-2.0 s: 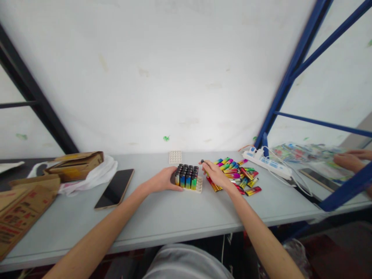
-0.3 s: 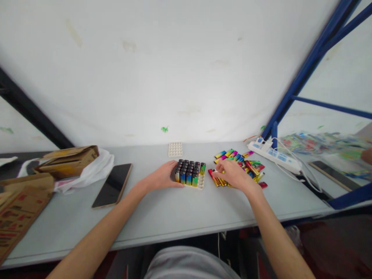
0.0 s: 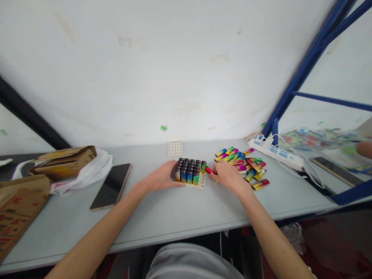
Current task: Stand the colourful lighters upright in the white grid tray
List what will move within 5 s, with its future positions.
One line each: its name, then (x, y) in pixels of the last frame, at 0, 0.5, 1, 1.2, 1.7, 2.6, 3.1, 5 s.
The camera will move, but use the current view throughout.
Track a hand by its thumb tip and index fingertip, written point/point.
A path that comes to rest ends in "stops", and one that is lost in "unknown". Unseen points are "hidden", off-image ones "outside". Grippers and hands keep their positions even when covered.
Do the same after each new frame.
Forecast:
red and gold lighter: (212, 174) (213, 158) (217, 156) (218, 158) (215, 161) (212, 163) (203, 170) (203, 169)
silver and gold lighter: hidden (222, 178) (222, 178) (222, 178) (222, 178) (222, 178) hidden (218, 153)
right hand: (211, 174)/(215, 174) (211, 159)/(209, 155) (216, 146)/(213, 158) (215, 146)/(219, 162) (212, 151)/(216, 165) (208, 161)/(208, 159) (202, 170)/(206, 171) (212, 150)/(215, 158)

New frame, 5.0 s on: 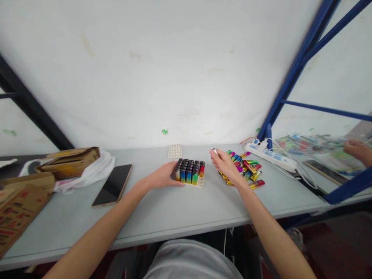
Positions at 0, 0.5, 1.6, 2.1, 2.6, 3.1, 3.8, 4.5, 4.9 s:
silver and gold lighter: (216, 154) (214, 159) (208, 166) (202, 173) stops
silver and gold lighter: hidden hidden hidden hidden hidden (220, 162) (219, 162) (218, 159) (210, 162)
right hand: (210, 151)/(213, 160) (209, 158)/(216, 165) (206, 161)/(209, 167) (203, 173)/(201, 171) (202, 172)/(201, 170) (220, 159)/(218, 157) (215, 166)/(215, 165) (211, 162)/(215, 161) (205, 158)/(205, 164)

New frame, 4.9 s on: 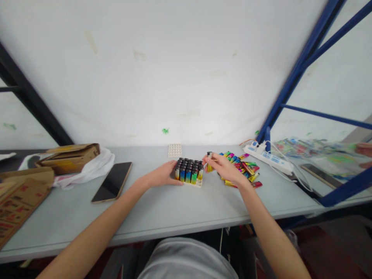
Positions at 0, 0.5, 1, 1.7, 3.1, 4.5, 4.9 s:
silver and gold lighter: (209, 162) (215, 157) (213, 159) (211, 155) (201, 174) stops
green and gold lighter: hidden hidden hidden hidden hidden (225, 151) (218, 158)
right hand: (205, 158)/(204, 164) (208, 154)/(219, 165) (207, 156)/(216, 165) (208, 155)/(209, 160) (205, 167)/(204, 168) (220, 151)/(219, 151) (216, 148)/(213, 154)

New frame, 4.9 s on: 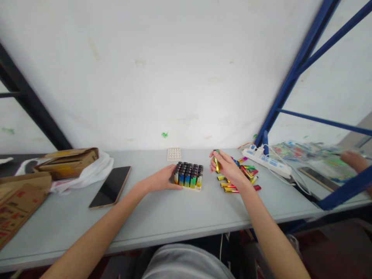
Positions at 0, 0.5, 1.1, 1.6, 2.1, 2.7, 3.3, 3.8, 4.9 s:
white grid tray packed with lighters: (188, 177) (188, 177) (189, 177) (188, 177) (188, 177) (187, 177) (189, 175) (196, 158) (197, 155)
white grid tray: (174, 154) (174, 154) (174, 154) (174, 154) (174, 154) (174, 154) (174, 154) (174, 154) (174, 173)
green and gold lighter: (217, 162) (217, 160) (215, 163) (208, 166) (197, 184) (199, 182) (199, 180) (205, 161) (205, 156)
left hand: (183, 189)/(184, 170) (182, 189)/(184, 170) (182, 189)/(184, 170) (182, 189)/(184, 171) (182, 189)/(184, 171) (182, 189)/(184, 170) (183, 186)/(181, 172) (192, 168)/(190, 158) (168, 186)/(167, 179)
right hand: (214, 152)/(211, 158) (210, 159)/(216, 167) (208, 161)/(214, 169) (202, 166)/(203, 172) (197, 182)/(196, 179) (201, 179)/(201, 177) (225, 160)/(224, 162) (237, 157)/(236, 159) (249, 168)/(245, 164)

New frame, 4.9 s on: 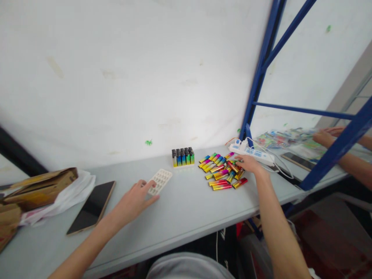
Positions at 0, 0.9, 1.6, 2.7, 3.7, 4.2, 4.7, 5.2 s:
white grid tray: (159, 181) (187, 182) (191, 186) (188, 186) (190, 188) (188, 183) stops
green and gold lighter: (237, 162) (216, 150) (187, 162) (187, 168) (179, 175) (172, 175) stops
red and gold lighter: hidden hidden hidden hidden hidden hidden (219, 158) (200, 159)
left hand: (156, 195)/(155, 188) (181, 194)/(177, 180) (185, 199)/(183, 182) (186, 198)/(182, 182) (184, 198)/(181, 182) (181, 194)/(178, 180) stops
right hand: (237, 163)/(233, 160) (214, 150)/(215, 153) (188, 157)/(190, 166) (184, 165)/(191, 172) (178, 178)/(183, 177) (219, 165)/(217, 165) (216, 160)/(218, 160) (200, 151)/(198, 153)

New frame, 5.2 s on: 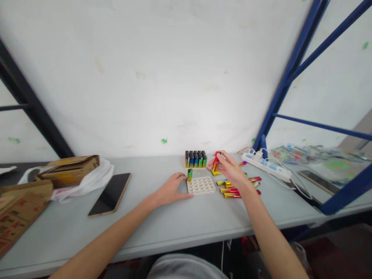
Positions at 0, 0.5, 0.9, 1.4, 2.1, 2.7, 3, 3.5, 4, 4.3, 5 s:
red and gold lighter: (216, 163) (208, 169) (208, 171) (204, 172) (191, 178) stops
silver and gold lighter: hidden hidden hidden hidden (219, 172) (219, 172) (219, 172) (216, 169) (215, 164) (206, 163) (207, 169)
right hand: (217, 155)/(213, 157) (206, 158)/(209, 173) (206, 162)/(209, 174) (201, 162)/(198, 173) (191, 175)/(192, 175) (193, 177)/(194, 175) (221, 172)/(216, 168) (219, 169)/(217, 168) (214, 157)/(212, 164) (205, 158)/(204, 166) (204, 162)/(209, 175)

